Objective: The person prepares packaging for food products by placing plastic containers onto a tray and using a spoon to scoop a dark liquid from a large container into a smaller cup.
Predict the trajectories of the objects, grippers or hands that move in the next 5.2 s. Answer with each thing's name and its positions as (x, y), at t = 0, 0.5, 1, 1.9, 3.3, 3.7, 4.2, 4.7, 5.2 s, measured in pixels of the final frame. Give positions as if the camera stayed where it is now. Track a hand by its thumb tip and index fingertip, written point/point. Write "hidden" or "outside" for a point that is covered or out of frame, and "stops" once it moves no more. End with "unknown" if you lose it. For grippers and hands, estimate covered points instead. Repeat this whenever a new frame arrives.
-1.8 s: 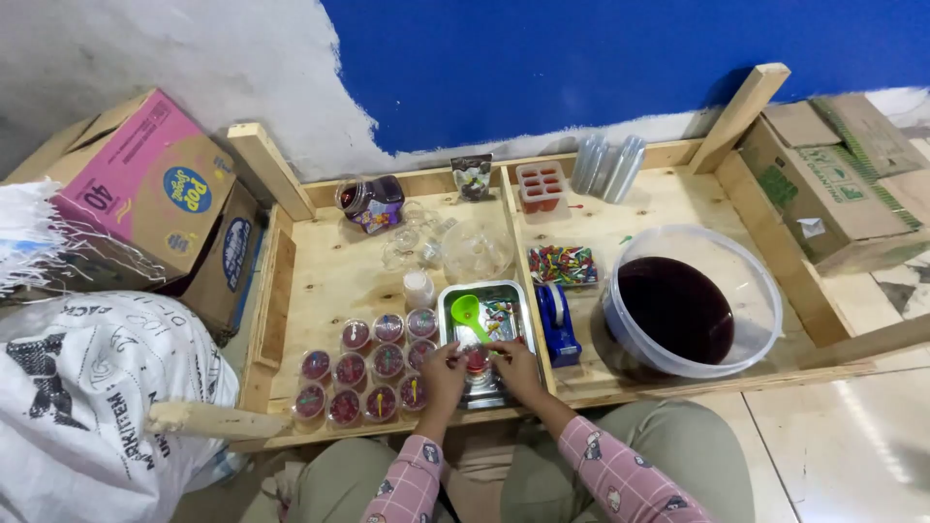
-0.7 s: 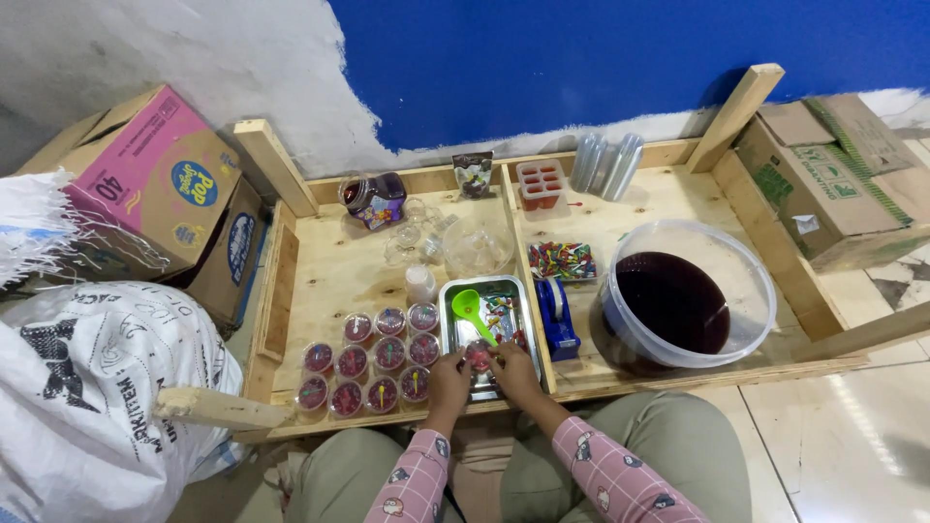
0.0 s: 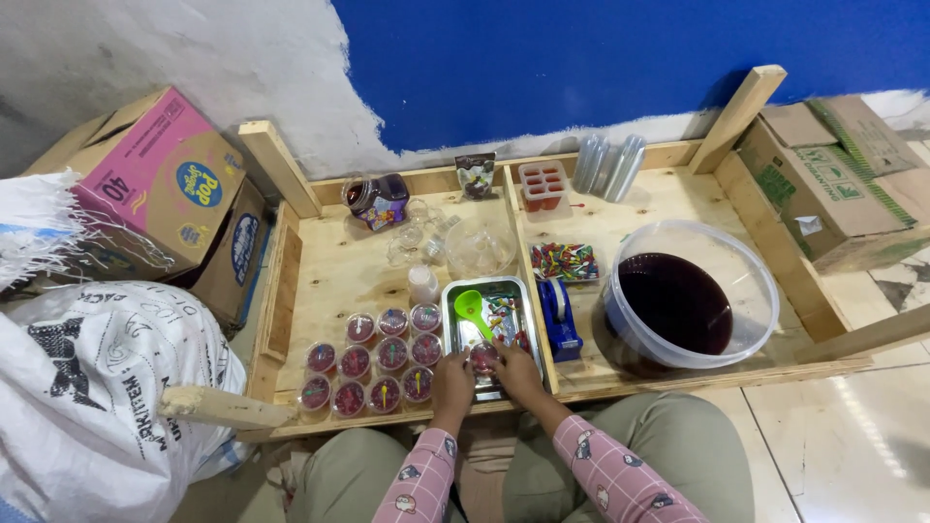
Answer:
small lidded plastic cup of red liquid: (482, 357) (483, 359) (482, 357) (483, 361) (495, 350) (504, 352) (503, 362) (494, 360) (488, 367)
left hand: (469, 366)/(468, 351) (472, 366)/(468, 348) (474, 365)/(468, 348) (470, 362)/(467, 356) (477, 343)/(478, 339) (487, 344)/(488, 338) (489, 347)/(490, 345) (478, 339)/(490, 346) (480, 339)/(483, 358)
right hand: (491, 364)/(491, 340) (488, 367)/(494, 343) (479, 376)/(484, 339) (494, 359)/(499, 352) (512, 326)/(498, 353) (513, 327)/(510, 345) (517, 325)/(497, 358) (504, 335)/(500, 352) (495, 339)/(485, 364)

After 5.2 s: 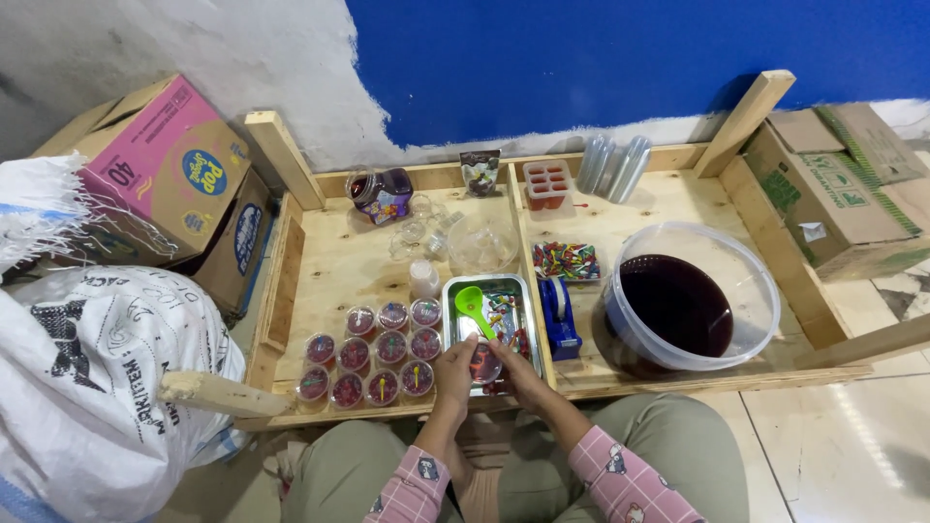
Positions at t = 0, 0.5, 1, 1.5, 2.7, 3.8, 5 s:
small lidded plastic cup of red liquid: (484, 363) (491, 370) (489, 365) (498, 345) (493, 354) (488, 364) (499, 347)
left hand: (477, 335)/(480, 353) (487, 341)/(487, 359) (481, 338)/(489, 355) (484, 337)/(482, 328) (477, 337)/(483, 334) (474, 338)/(479, 352) (485, 337)/(482, 331)
right hand: (491, 335)/(481, 360) (493, 335)/(481, 354) (491, 336)/(482, 350) (512, 315)/(496, 333) (503, 326)/(491, 341) (493, 334)/(483, 351) (510, 319)/(497, 335)

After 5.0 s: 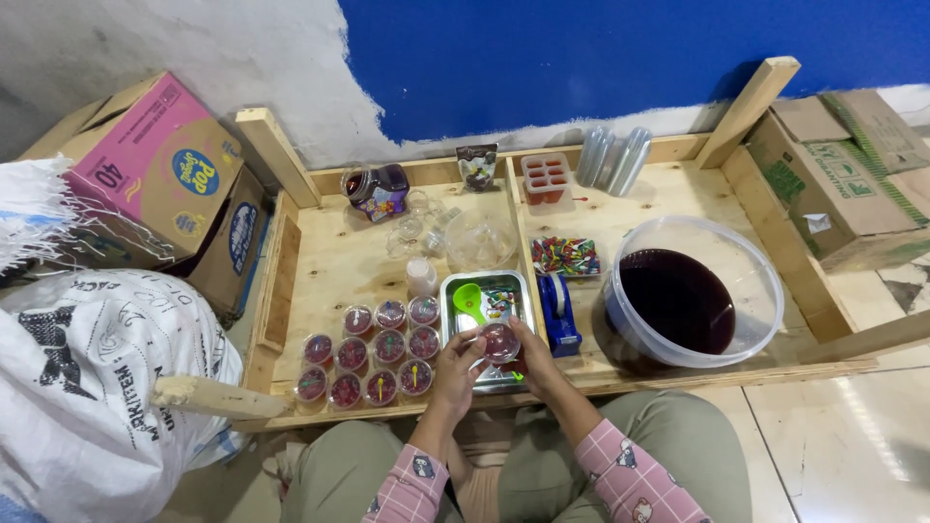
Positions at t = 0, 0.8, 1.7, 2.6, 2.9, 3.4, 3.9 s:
small lidded plastic cup of red liquid: (500, 344) (498, 344) (494, 337) (488, 336) (489, 335) (481, 358) (480, 351)
left hand: (486, 334)/(483, 328) (481, 333)/(483, 333) (487, 344)/(478, 321) (468, 336)/(467, 325) (472, 337)/(467, 331) (473, 358)/(466, 347) (476, 366)/(462, 346)
right hand: (511, 315)/(498, 332) (507, 312)/(497, 340) (517, 310)/(493, 341) (509, 316)/(497, 342) (504, 318)/(497, 338) (493, 349)/(491, 368) (493, 361)/(491, 364)

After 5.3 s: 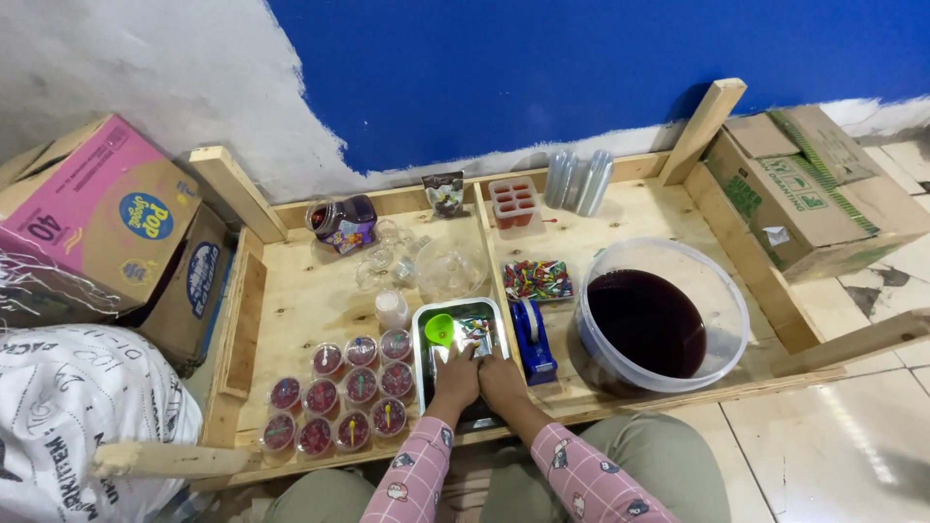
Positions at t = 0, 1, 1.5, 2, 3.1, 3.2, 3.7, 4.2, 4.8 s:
small lidded plastic cup of red liquid: hidden hidden (452, 394) (455, 383) (450, 379) (450, 378) (454, 374) (455, 378) (464, 376)
left hand: (474, 370)/(482, 360) (469, 387)/(481, 355) (448, 394)/(450, 382) (455, 396)/(449, 393) (459, 401)/(452, 385) (460, 402)/(453, 385) (461, 398)/(453, 384) (463, 395)/(451, 379) (526, 376)/(528, 362)
right hand: (486, 371)/(484, 364) (475, 379)/(479, 373) (453, 394)/(450, 383) (453, 381)/(460, 356) (448, 371)/(455, 365) (447, 371)/(456, 365) (460, 373)/(458, 367) (539, 364)/(535, 354) (552, 358)/(555, 353)

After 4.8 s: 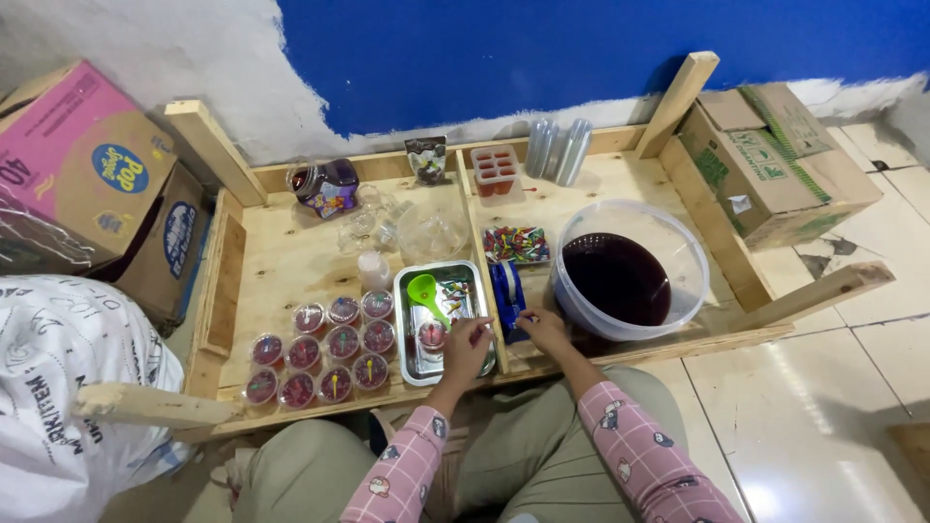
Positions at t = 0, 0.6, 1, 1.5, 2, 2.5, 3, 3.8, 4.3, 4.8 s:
left hand: (492, 334)/(494, 321) (529, 324)/(522, 313) (529, 328)/(522, 315) (529, 332)/(523, 322) (532, 343)/(525, 330) (529, 346)/(521, 330) (530, 354)/(521, 332) (519, 363)/(514, 323) (431, 353)/(431, 329) (415, 337)/(413, 333)
right hand: (518, 321)/(521, 317) (523, 315)/(523, 317) (524, 324)/(525, 327) (526, 331)/(528, 333) (519, 334)/(527, 339) (519, 334)/(526, 338) (522, 332)/(529, 339) (520, 327)/(522, 332) (431, 340)/(433, 338) (417, 328)/(418, 326)

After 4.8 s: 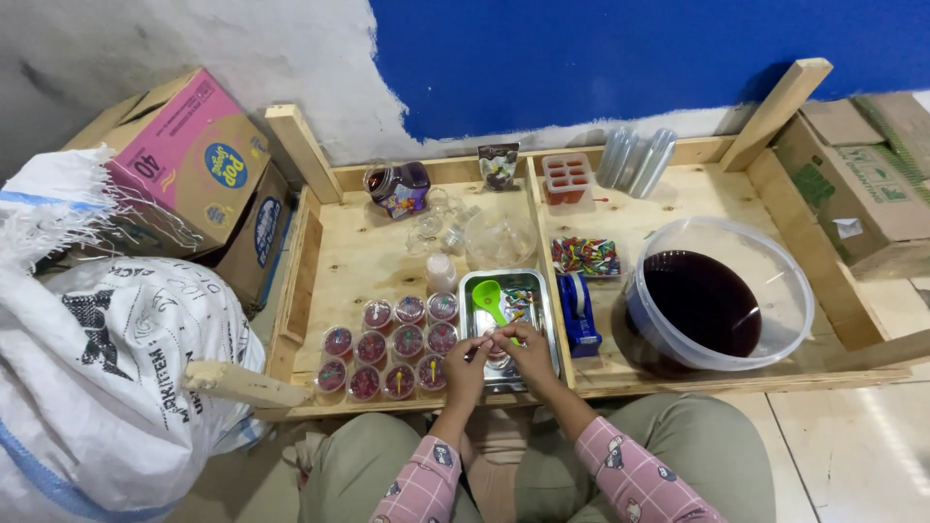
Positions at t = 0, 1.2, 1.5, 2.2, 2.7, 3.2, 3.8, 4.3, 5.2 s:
small lidded plastic cup of red liquid: (496, 349) (500, 348) (502, 347) (501, 347) (500, 345) (497, 346) (411, 334) (349, 320) (344, 312)
left hand: (491, 345)/(488, 341) (485, 351)/(488, 342) (489, 362)/(492, 346) (491, 367)/(496, 349) (490, 366)/(493, 346) (481, 355)/(471, 329) (388, 337)/(388, 324) (326, 322)/(317, 311) (337, 317)/(322, 311)
right hand: (493, 337)/(494, 335) (507, 342)/(509, 343) (502, 345)/(508, 349) (503, 346)/(513, 351) (498, 344)/(513, 347) (508, 345)/(508, 339) (423, 336)/(428, 333) (358, 321)/(362, 317) (346, 304)/(354, 302)

